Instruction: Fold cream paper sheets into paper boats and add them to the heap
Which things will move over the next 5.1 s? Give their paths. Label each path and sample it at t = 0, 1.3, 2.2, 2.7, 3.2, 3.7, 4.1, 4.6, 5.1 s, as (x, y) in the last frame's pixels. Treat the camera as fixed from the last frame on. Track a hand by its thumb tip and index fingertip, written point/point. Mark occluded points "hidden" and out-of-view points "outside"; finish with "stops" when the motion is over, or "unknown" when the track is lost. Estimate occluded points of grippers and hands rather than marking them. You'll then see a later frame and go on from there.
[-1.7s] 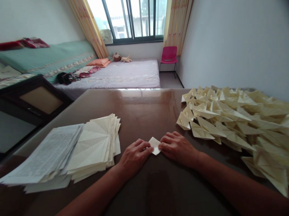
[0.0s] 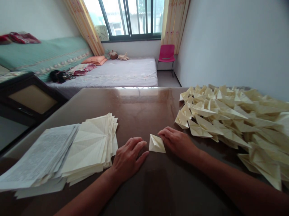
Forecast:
cream paper folded into a boat: (157, 145) (154, 151) (156, 145) (156, 136) (158, 138) (157, 141) (157, 141) (157, 140) (155, 139)
left hand: (145, 152)/(145, 145) (148, 148)/(150, 142) (158, 142)/(157, 131) (153, 139)/(157, 126) (155, 139)/(158, 126) (151, 141)/(153, 140) (153, 145)/(154, 145) (154, 151)/(158, 147) (155, 154)/(160, 147)
right hand: (162, 137)/(160, 137) (154, 148)/(153, 143) (159, 138)/(157, 138) (155, 140)/(154, 133) (160, 137)/(156, 133) (162, 140)/(158, 140) (166, 143)/(160, 144) (166, 150)/(158, 145) (163, 145)/(156, 139)

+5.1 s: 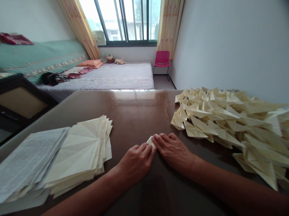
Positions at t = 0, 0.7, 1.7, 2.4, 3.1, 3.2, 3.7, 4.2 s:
cream paper folded into a boat: (151, 141) (151, 141) (153, 142) (153, 141) (152, 142) (152, 143) (152, 140) (152, 131)
left hand: (151, 157)/(156, 149) (152, 157)/(155, 149) (149, 142)/(151, 140) (149, 141)/(150, 142) (149, 142)/(151, 142) (149, 143)/(151, 142) (147, 139)/(148, 140) (141, 130)/(141, 130)
right hand: (159, 148)/(152, 141) (159, 149)/(152, 144) (155, 141)/(154, 140) (157, 140)/(154, 142) (155, 143)/(154, 143) (155, 143)/(154, 142) (158, 137)/(158, 139) (163, 126)/(165, 127)

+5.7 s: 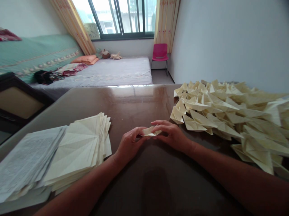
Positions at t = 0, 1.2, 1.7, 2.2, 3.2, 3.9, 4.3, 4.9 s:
cream paper folded into a boat: (151, 132) (154, 133) (153, 136) (156, 140) (157, 141) (157, 143) (192, 88) hidden
left hand: (148, 136)/(144, 138) (149, 136)/(143, 139) (149, 137)/(144, 139) (150, 144)/(153, 144) (150, 144)/(150, 146) (153, 140)/(154, 138) (149, 132)/(149, 131) (152, 141)/(154, 142)
right hand: (155, 138)/(153, 134) (155, 136)/(160, 128) (156, 136)/(157, 133) (160, 141)/(159, 139) (160, 141)/(162, 141) (155, 142)/(153, 141) (183, 96)/(183, 89) (155, 115)/(155, 115)

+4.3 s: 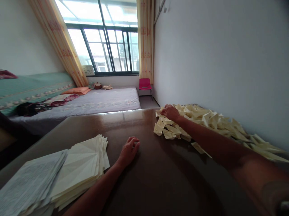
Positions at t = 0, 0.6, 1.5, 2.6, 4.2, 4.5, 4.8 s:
plain creased cream paper sheet: (79, 165) (79, 165) (80, 164) (134, 142) (136, 141) stops
cream paper sheet with printed characters: hidden hidden hidden (130, 135) hidden (80, 165) (82, 163)
left hand: (139, 144)/(140, 143) (142, 150)/(144, 152) (85, 175)/(93, 161) (130, 147)/(131, 145) unknown
right hand: (158, 116)/(158, 112) (143, 131)/(143, 132) (140, 143)/(137, 145) (144, 139)/(148, 143) (149, 142)/(147, 142) (150, 142)/(144, 143) (149, 144)/(147, 144)

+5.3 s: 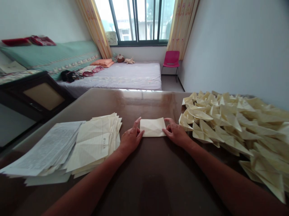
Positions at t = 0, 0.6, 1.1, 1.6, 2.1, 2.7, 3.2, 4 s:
plain creased cream paper sheet: (153, 127) (152, 128) (151, 128) (152, 127) (152, 127) (154, 128) (155, 136) (152, 132)
left hand: (142, 130)/(140, 118) (143, 132)/(146, 126) (156, 150)/(159, 137) (156, 148)/(158, 137) (147, 141)/(150, 136) (145, 135)/(148, 133) (145, 144)/(151, 143) (142, 144)/(148, 142)
right hand: (164, 129)/(163, 120) (163, 130)/(160, 127) (163, 129)/(160, 127) (158, 138)/(158, 137) (160, 137)/(162, 135) (163, 135)/(160, 133) (163, 142)/(159, 142) (159, 126)/(160, 128)

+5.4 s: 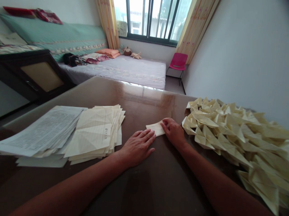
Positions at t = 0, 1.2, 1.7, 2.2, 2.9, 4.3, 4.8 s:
left hand: (154, 150)/(157, 136) (151, 141)/(153, 129) (151, 136)/(154, 126) (149, 130)/(154, 124) (153, 141)/(154, 140) (146, 144)/(153, 140) (148, 145)/(153, 142)
right hand: (163, 123)/(163, 122) (162, 134)/(164, 132) (163, 131)/(164, 131) (165, 125)/(168, 115) (162, 132)/(164, 126) (160, 138)/(165, 142) (164, 148)/(159, 144)

